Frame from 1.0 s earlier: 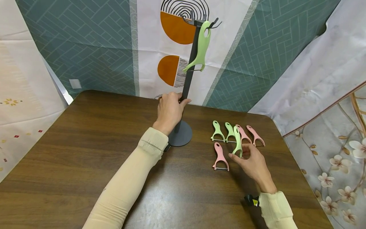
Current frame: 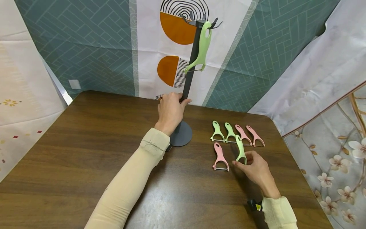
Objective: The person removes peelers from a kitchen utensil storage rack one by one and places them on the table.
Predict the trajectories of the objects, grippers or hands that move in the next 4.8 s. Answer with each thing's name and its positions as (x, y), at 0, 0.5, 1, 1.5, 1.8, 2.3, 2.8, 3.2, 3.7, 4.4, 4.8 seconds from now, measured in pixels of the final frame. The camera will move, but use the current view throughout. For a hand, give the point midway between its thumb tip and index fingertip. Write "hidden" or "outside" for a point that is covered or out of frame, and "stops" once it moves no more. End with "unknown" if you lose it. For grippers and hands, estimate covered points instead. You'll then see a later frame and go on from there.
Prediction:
green peeler: (241, 150) (241, 153) (241, 155) (241, 156) (239, 155) (239, 156) (240, 157) (238, 158) (237, 158) (235, 159) (235, 159)
left hand: (187, 101) (188, 100) (189, 102) (189, 101) (188, 93) (190, 98) stops
right hand: (236, 160) (237, 163) (238, 164) (237, 165) (235, 165) (236, 165) (236, 167) (236, 168) (234, 167) (238, 157) (238, 143)

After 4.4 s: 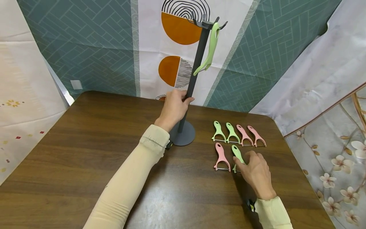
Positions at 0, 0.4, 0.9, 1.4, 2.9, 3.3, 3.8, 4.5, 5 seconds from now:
right hand: (240, 158) (239, 144) (235, 132) (230, 127) (215, 110) (214, 105) (211, 100) (209, 93) (206, 84)

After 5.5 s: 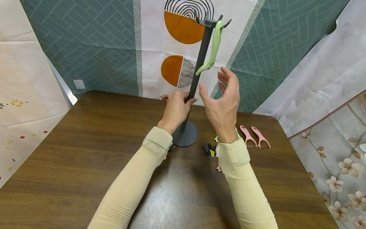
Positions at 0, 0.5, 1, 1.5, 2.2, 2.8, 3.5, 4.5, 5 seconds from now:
green peeler: (215, 48) (215, 48) (215, 47) (215, 48) (220, 45) (223, 44) (224, 59) (225, 68) (229, 72)
right hand: (210, 75) (205, 67) (204, 64) (203, 63) (206, 62) (208, 61) (211, 75) (213, 83) (217, 87)

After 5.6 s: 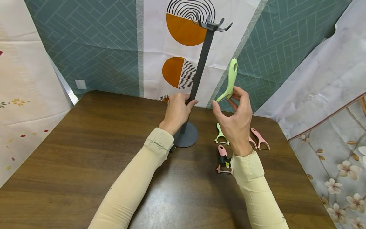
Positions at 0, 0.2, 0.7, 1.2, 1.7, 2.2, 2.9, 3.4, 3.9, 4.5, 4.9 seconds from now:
green peeler: (231, 81) (232, 83) (234, 87) (234, 93) (233, 98) (234, 101) (237, 107) (239, 112) (241, 116) (244, 120) (246, 123)
right hand: (221, 95) (221, 96) (223, 98) (224, 104) (223, 109) (225, 112) (228, 118) (231, 122) (234, 126) (237, 130) (239, 133)

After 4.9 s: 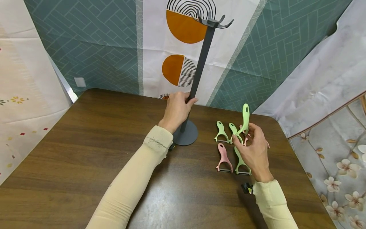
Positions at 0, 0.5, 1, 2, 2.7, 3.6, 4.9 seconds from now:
green peeler: (246, 121) (249, 125) (253, 130) (257, 140) (259, 149) (257, 156) (258, 158)
right hand: (239, 131) (242, 135) (247, 137) (250, 149) (254, 157) (253, 164) (256, 166)

